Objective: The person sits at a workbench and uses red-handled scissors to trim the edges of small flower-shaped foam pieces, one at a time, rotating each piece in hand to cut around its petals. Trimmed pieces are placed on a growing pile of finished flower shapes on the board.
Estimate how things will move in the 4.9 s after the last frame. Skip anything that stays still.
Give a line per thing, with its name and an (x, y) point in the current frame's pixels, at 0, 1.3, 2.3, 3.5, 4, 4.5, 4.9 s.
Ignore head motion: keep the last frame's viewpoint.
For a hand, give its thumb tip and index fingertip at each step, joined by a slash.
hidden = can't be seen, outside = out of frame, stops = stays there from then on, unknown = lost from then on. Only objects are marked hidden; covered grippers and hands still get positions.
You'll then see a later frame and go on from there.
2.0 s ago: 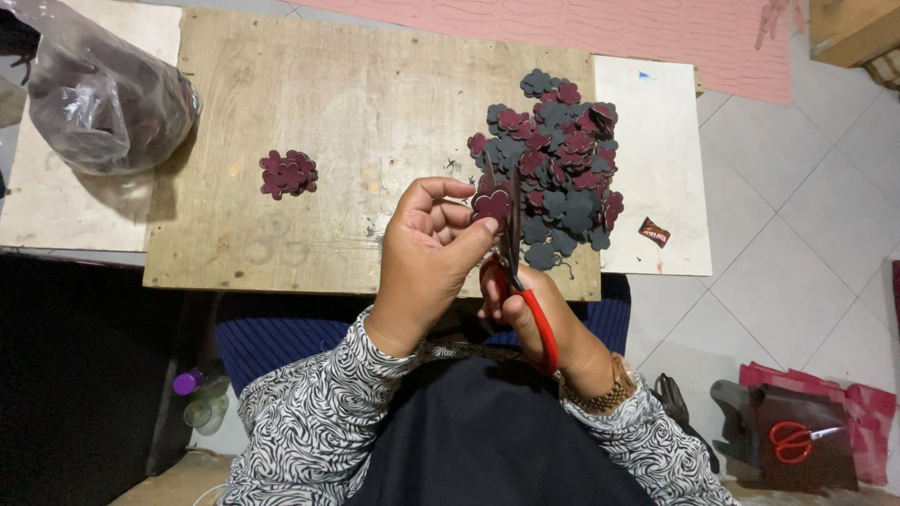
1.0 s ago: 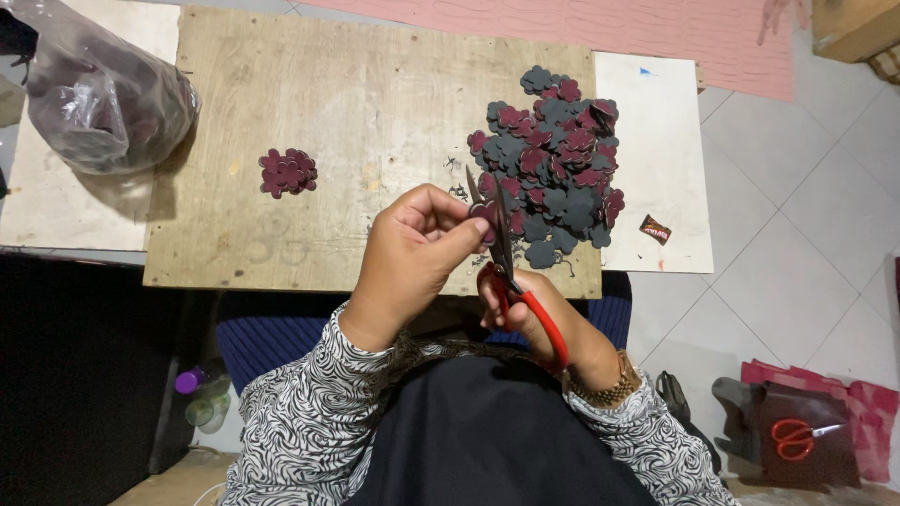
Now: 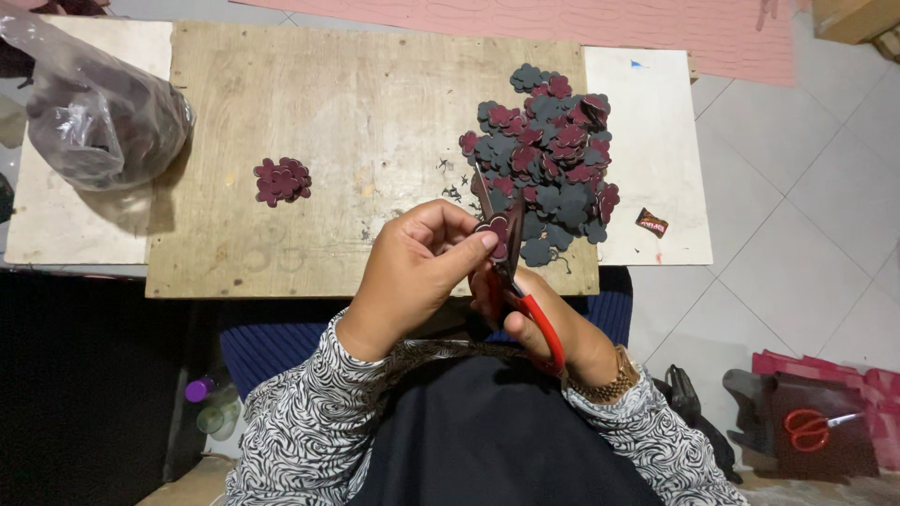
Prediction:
large red-handled scissors: (508, 278) (508, 273) (509, 268) (508, 267) (500, 274) (532, 256) (500, 270)
maroon foam flower piece: (494, 236) (499, 244) (495, 238) (469, 217) (471, 210) stops
left hand: (487, 238)/(483, 240) (492, 240)/(485, 242) (489, 232)/(484, 235) (470, 221)/(473, 208) (469, 219)/(473, 208) (469, 214)/(471, 203) (473, 216)/(472, 194)
right hand: (515, 324)/(491, 307) (510, 312)/(480, 302) (513, 300)/(490, 299) (507, 293)/(494, 303) (492, 310)/(474, 296) (499, 277)/(495, 267) (475, 303)/(469, 278)

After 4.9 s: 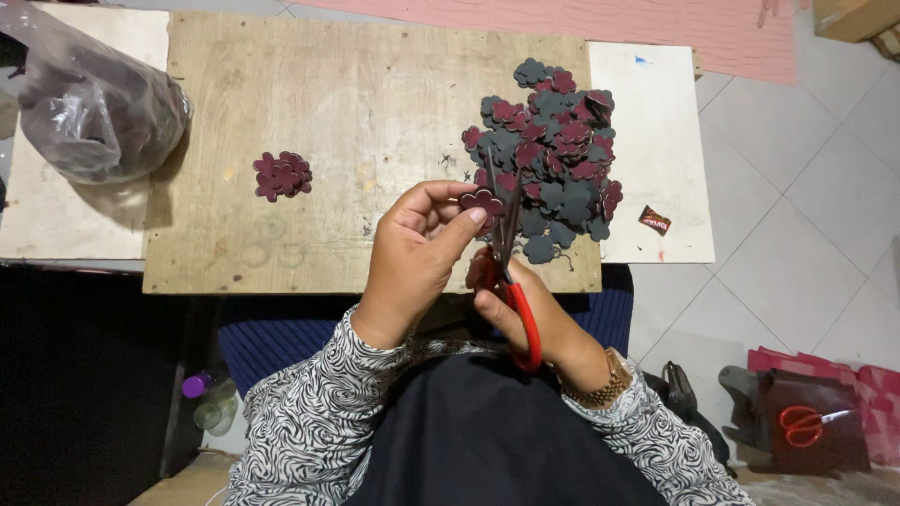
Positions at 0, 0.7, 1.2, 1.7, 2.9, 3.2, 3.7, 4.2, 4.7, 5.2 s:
maroon foam flower piece: (481, 207) (487, 210) (489, 210) (482, 209) (484, 222) (492, 232) (500, 241) (500, 241) (498, 235) (484, 228)
left hand: (477, 214)/(476, 190) (486, 221)/(475, 195) (487, 219)/(474, 205) (479, 218)/(465, 205) (478, 227)/(476, 216) (488, 235)/(483, 233) (497, 240)/(496, 237) (495, 236)/(492, 238) (492, 231)/(492, 234) (483, 225)/(480, 222)
right hand: (478, 300)/(472, 275) (494, 301)/(484, 291) (501, 296)/(482, 292) (509, 298)/(492, 302) (514, 307)/(487, 303) (526, 311)/(487, 302) (531, 313)/(487, 302) (521, 305)/(489, 299) (521, 302)/(493, 300) (515, 300)/(495, 302)

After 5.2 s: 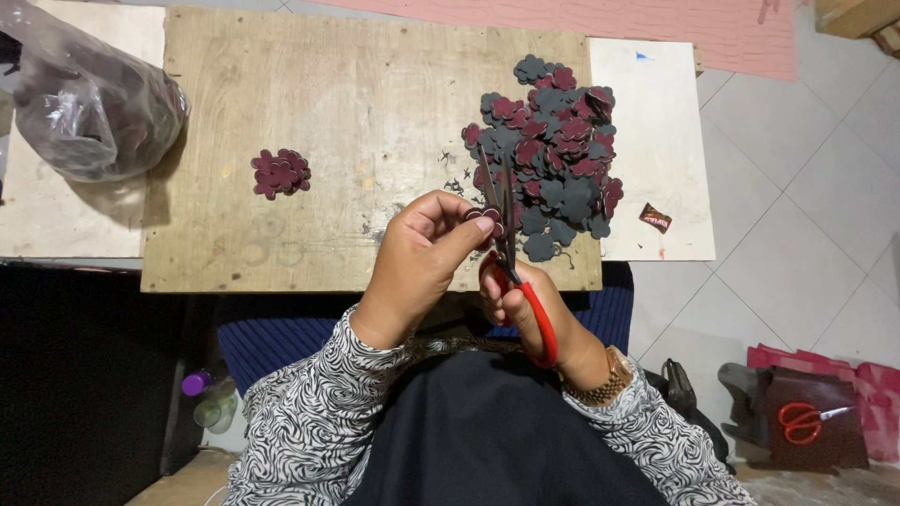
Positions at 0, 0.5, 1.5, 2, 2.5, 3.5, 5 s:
maroon foam flower piece: (484, 226) (481, 224) (460, 212) (471, 216) (476, 212) (469, 215) (486, 235)
left hand: (483, 222)/(480, 220) (480, 218)/(476, 215) (461, 213)/(471, 196) (471, 221)/(448, 183) (474, 221)/(447, 186) (468, 221)/(442, 187) (481, 234)/(474, 230)
right hand: (515, 299)/(495, 300) (514, 291)/(498, 300) (491, 310)/(472, 291) (495, 313)/(470, 290) (499, 311)/(472, 286) (508, 307)/(489, 305) (519, 316)/(479, 303)

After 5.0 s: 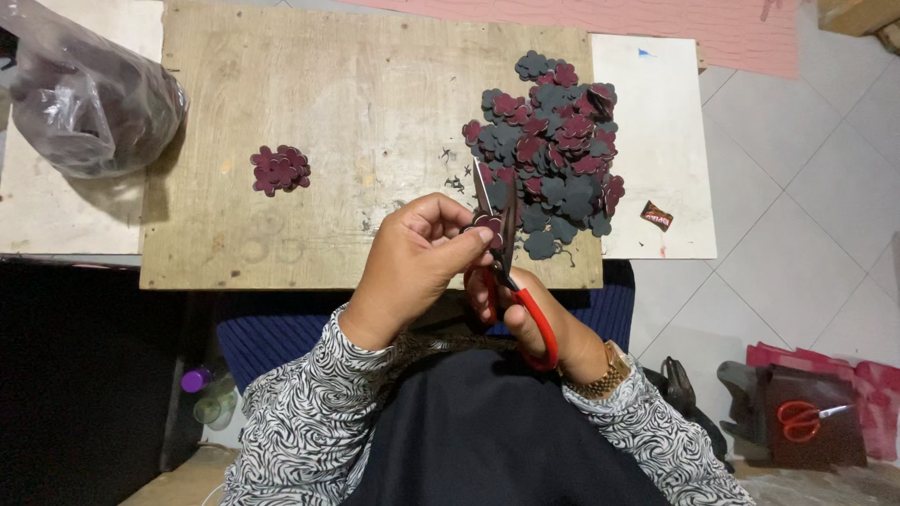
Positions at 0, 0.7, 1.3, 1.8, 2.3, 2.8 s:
maroon foam flower piece: (487, 232) (490, 234) (490, 231) (486, 229) (472, 226) (460, 217)
left hand: (481, 231)/(474, 227) (486, 230)/(484, 230) (484, 226)/(482, 230) (480, 222)/(481, 223) (469, 217)/(472, 220) (459, 212)/(462, 214)
right hand: (519, 314)/(479, 300) (515, 304)/(485, 294) (515, 301)/(488, 297) (513, 297)/(489, 297) (509, 298)/(490, 301) (502, 293)/(494, 305)

